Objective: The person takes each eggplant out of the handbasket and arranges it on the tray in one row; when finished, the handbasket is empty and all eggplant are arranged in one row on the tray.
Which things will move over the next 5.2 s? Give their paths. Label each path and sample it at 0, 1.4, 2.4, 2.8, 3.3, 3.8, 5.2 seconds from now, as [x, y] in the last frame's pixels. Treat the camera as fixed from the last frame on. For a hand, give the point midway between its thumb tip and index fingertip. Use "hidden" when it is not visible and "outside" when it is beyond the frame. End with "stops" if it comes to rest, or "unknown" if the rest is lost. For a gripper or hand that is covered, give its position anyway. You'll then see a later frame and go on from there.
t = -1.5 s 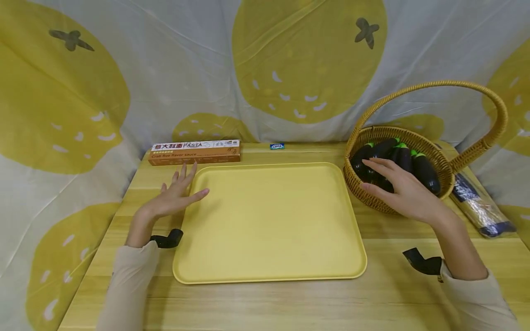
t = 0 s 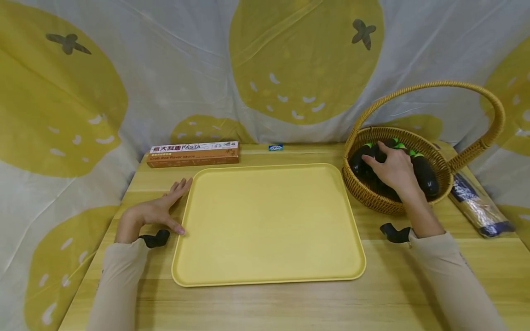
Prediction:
dark purple eggplant: [380, 154] [374, 156] [344, 193] [281, 192] [226, 188] [209, 194] [202, 197]
right hand: [367, 148] [367, 154] [344, 197] [276, 199] [219, 194] [198, 202] [194, 202]

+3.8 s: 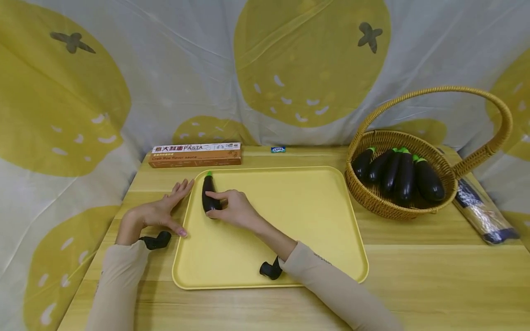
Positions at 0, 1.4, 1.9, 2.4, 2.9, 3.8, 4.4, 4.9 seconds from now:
right hand: [200, 203] [195, 203] [194, 203] [219, 195] [300, 177] [408, 160] [405, 165] [396, 166]

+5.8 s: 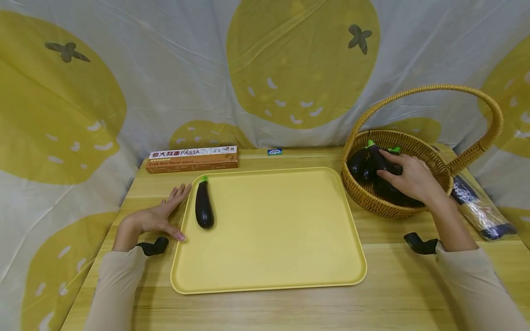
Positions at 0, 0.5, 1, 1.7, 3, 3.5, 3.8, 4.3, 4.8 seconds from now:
dark purple eggplant: [383, 163] [378, 164] [377, 163] [374, 163] [374, 162] [379, 170] [378, 179] [346, 200] [277, 197]
right hand: [374, 161] [372, 161] [373, 162] [371, 164] [370, 162] [380, 169] [380, 179] [344, 201] [269, 198]

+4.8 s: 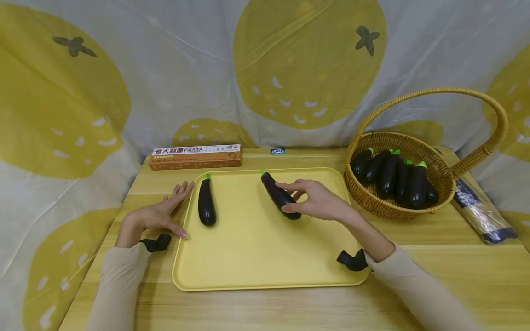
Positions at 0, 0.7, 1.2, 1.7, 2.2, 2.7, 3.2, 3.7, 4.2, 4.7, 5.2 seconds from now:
dark purple eggplant: [281, 196] [227, 199] [223, 200] stops
right hand: [273, 197] [217, 200] [214, 201] [210, 202] [210, 202] [209, 201] [226, 194] [295, 184] [367, 176] [409, 170] [411, 173]

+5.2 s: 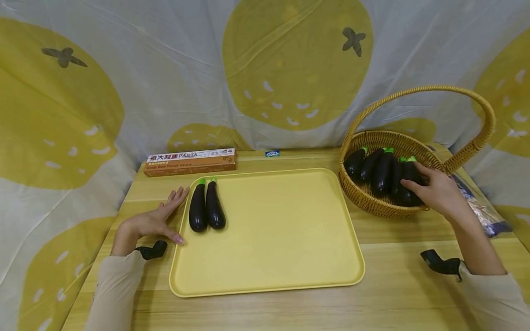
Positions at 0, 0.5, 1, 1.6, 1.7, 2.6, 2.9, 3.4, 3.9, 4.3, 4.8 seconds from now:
dark purple eggplant: [409, 182] [402, 180] [399, 179] [396, 177] [397, 178] [384, 190] [340, 199] [272, 195] [236, 201] [232, 201] [231, 202]
right hand: [404, 170] [395, 171] [395, 171] [393, 171] [393, 171] [388, 188] [344, 197] [266, 194] [228, 199] [225, 201] [224, 203]

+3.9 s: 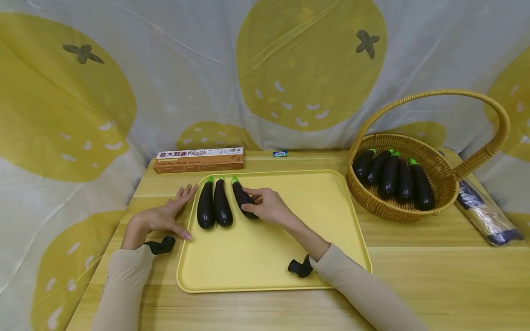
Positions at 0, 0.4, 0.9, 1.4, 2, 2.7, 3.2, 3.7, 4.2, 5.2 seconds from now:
right hand: [236, 197] [233, 199] [232, 201] [231, 201] [232, 201] [325, 179] [394, 167] [401, 165] [400, 165] [380, 170]

